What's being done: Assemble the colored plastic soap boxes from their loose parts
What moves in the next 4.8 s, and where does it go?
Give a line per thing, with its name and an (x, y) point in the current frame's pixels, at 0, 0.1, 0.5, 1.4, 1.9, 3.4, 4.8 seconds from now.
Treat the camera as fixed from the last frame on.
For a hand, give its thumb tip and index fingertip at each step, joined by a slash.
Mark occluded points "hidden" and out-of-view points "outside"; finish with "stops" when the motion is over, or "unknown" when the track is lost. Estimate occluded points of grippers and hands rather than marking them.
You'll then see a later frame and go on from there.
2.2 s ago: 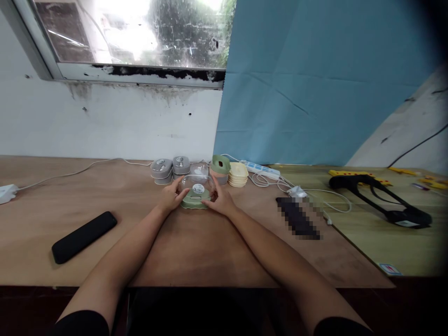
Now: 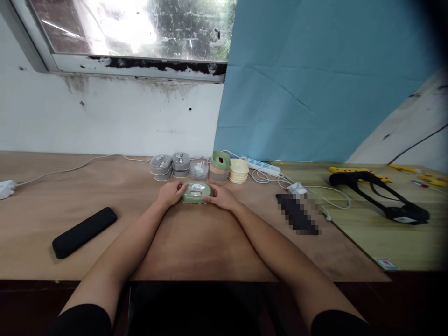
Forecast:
green soap box with cream base: (197, 194) (197, 194) (196, 194) (196, 192) (192, 196) (176, 192) (149, 192)
clear soap box lid: (197, 189) (197, 190) (197, 190) (196, 187) (193, 191) (175, 187) hidden
left hand: (187, 185)/(183, 189) (187, 185)/(184, 189) (186, 184)/(184, 187) (185, 185)/(186, 175) (189, 187)/(188, 188) (173, 180)/(170, 185) (175, 184)/(171, 182)
right hand: (204, 199)/(204, 187) (204, 199)/(204, 187) (204, 199)/(205, 192) (206, 192)/(206, 183) (205, 193)/(206, 190) (205, 196)/(206, 191) (211, 187)/(210, 185)

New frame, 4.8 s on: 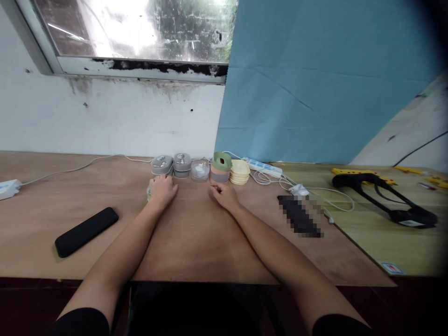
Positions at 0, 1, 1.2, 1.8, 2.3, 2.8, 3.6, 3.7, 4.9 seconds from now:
cream soap box base: (240, 166) (240, 166) (240, 166) (257, 158) (249, 157) (191, 179) (200, 187) (202, 191) (204, 200)
left hand: (176, 185)/(172, 182) (196, 200)/(191, 189) (196, 200)/(191, 189) (196, 200)/(191, 189) (196, 199)/(191, 189) (194, 195)/(184, 178) (188, 185)/(185, 194) (191, 189)/(186, 198) (195, 196)/(187, 201)
right hand: (212, 188)/(211, 186) (241, 176)/(243, 171) (243, 176)/(243, 172) (254, 173)/(253, 172) (242, 174)/(243, 168) (205, 196)/(201, 192) (218, 186)/(216, 190) (219, 188)/(220, 194) (229, 171)/(227, 167)

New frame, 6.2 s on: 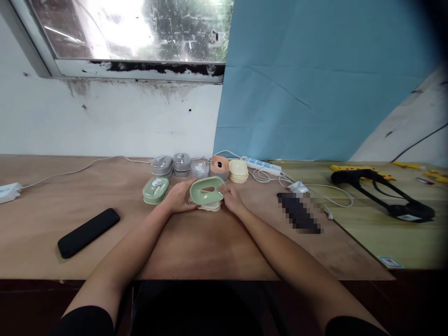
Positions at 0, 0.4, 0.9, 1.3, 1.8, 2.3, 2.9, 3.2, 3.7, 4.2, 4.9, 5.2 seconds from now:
right hand: (219, 186)/(221, 198) (218, 184)/(220, 196) (216, 185)/(215, 187) (215, 186)/(217, 195) (214, 187)/(219, 197) (212, 190)/(213, 190) (211, 193)/(210, 190) (212, 191)/(210, 186) (212, 192)/(210, 186) (212, 191)/(213, 185) (202, 176)/(201, 171) (203, 174)/(201, 174)

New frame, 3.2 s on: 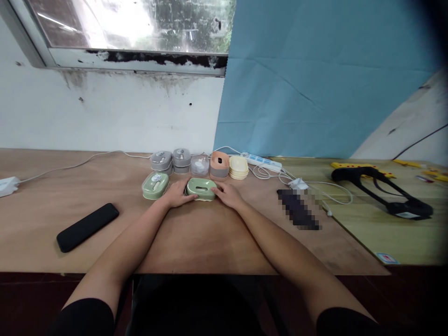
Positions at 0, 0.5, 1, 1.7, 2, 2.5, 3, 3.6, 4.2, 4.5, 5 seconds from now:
clear soap box lid: (200, 163) (200, 163) (200, 163) (198, 164) (198, 165) (198, 181) (203, 173) (201, 183) (200, 185) stops
left hand: (197, 196)/(193, 176) (196, 196)/(193, 180) (197, 200)/(194, 179) (197, 201)/(194, 180) (197, 201)/(194, 180) (195, 190)/(182, 164) (192, 185)/(188, 170) (195, 192)/(190, 181) (195, 196)/(192, 181) (196, 198)/(192, 181) (196, 201)/(194, 180)
right hand: (212, 188)/(210, 183) (212, 188)/(210, 182) (212, 187)/(213, 182) (202, 172)/(201, 167) (204, 170)/(201, 170) (211, 190)/(210, 187) (221, 177)/(218, 187) (217, 177)/(218, 192) (214, 181)/(216, 193) stops

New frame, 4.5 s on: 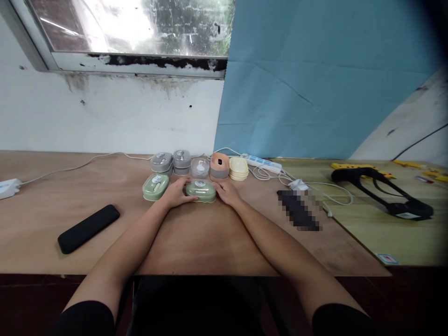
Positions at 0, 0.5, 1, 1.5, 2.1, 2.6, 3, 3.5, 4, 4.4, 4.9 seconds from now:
cream soap box base: (202, 202) (202, 202) (201, 200) (202, 199) (206, 198) (199, 193) (200, 201) (200, 201) (199, 208) (200, 206) (198, 202)
left hand: (196, 199)/(192, 182) (197, 202)/(195, 181) (195, 202)/(190, 176) (197, 202)/(192, 172) (200, 203)/(197, 174) (198, 197)/(194, 175) (199, 205)/(197, 182) (200, 205)/(196, 185) (200, 211)/(200, 189) (202, 213)/(203, 193) (203, 205)/(200, 191)
right hand: (213, 183)/(217, 194) (213, 183)/(217, 194) (213, 183)/(215, 189) (211, 184)/(212, 179) (216, 179)/(214, 178) (212, 179)/(211, 178) (211, 184)/(210, 183) (209, 184)/(209, 183) (208, 188)/(206, 186) (208, 188)/(204, 182) (208, 188)/(206, 180)

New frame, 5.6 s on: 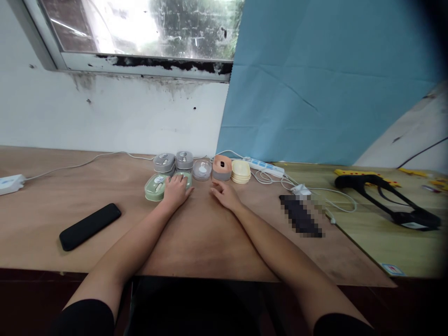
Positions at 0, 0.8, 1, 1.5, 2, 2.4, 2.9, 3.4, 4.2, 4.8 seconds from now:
cream soap box base: (189, 198) (178, 192) (178, 192) (178, 192) (178, 192) (178, 192) (178, 192) (178, 192) hidden hidden
cream soap box base: (241, 168) (241, 167) (241, 168) (264, 157) (209, 186) (210, 198) (213, 202) (213, 201) (211, 206) (211, 206)
peach slotted soap tray: (222, 164) (222, 164) (222, 164) (222, 164) (222, 164) (222, 164) (222, 164) (226, 160) (206, 190) (212, 189)
left hand: (192, 188)/(189, 180) (204, 203)/(206, 199) (204, 207)/(205, 200) (203, 205)/(205, 192) (203, 203)/(196, 173) (205, 208)/(206, 199) (208, 212)/(208, 203) (207, 212)/(208, 195) (197, 192)/(194, 176) (202, 195)/(200, 182)
right hand: (213, 189)/(212, 182) (243, 177)/(244, 173) (245, 177)/(243, 175) (248, 174)/(249, 171) (221, 188)/(218, 190) (228, 182)/(230, 188) (227, 176)/(227, 168) (229, 176)/(231, 173) (218, 195)/(222, 198) (225, 184)/(228, 196)

